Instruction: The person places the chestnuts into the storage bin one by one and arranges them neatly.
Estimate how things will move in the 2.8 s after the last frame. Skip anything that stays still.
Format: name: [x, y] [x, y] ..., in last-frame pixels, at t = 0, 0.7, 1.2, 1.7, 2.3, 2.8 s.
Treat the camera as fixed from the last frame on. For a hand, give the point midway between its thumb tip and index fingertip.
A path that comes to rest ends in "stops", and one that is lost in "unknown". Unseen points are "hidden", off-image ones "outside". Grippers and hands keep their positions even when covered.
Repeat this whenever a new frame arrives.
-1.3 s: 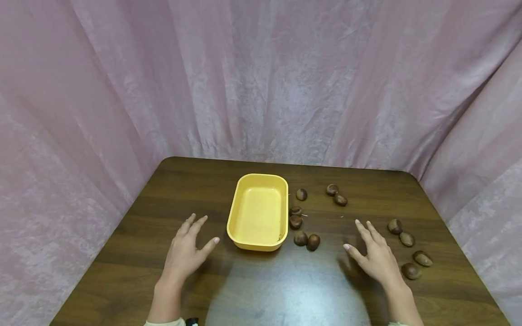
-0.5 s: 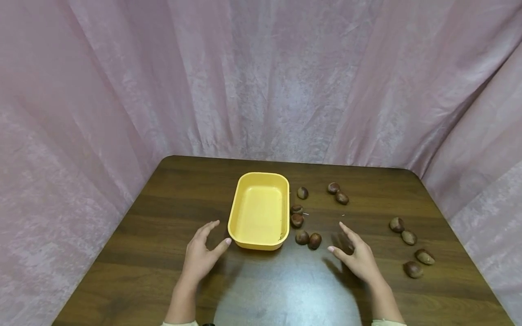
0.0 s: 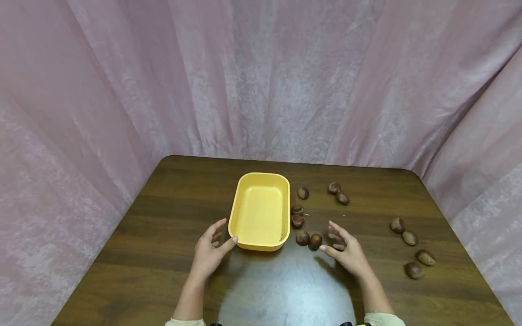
brown chestnut: [315, 242] [315, 242] [316, 239] [321, 240] [316, 221] [305, 208]
right hand: [322, 233] [311, 236] [310, 240] [316, 239] [312, 220] [301, 208]

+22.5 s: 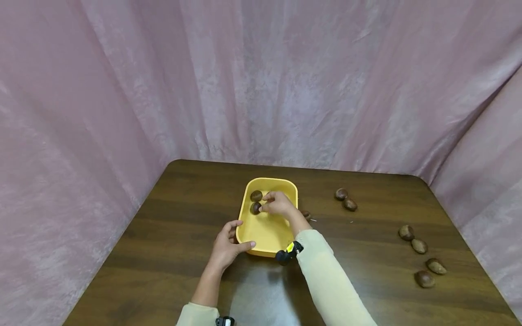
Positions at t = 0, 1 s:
right hand: [259, 204] [277, 212]

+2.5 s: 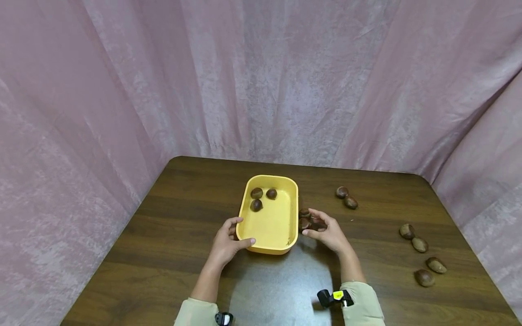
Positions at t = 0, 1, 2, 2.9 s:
brown chestnut: [304, 225] [305, 225] [304, 211] [284, 204]
right hand: [304, 220] [303, 226] [301, 213] [281, 205]

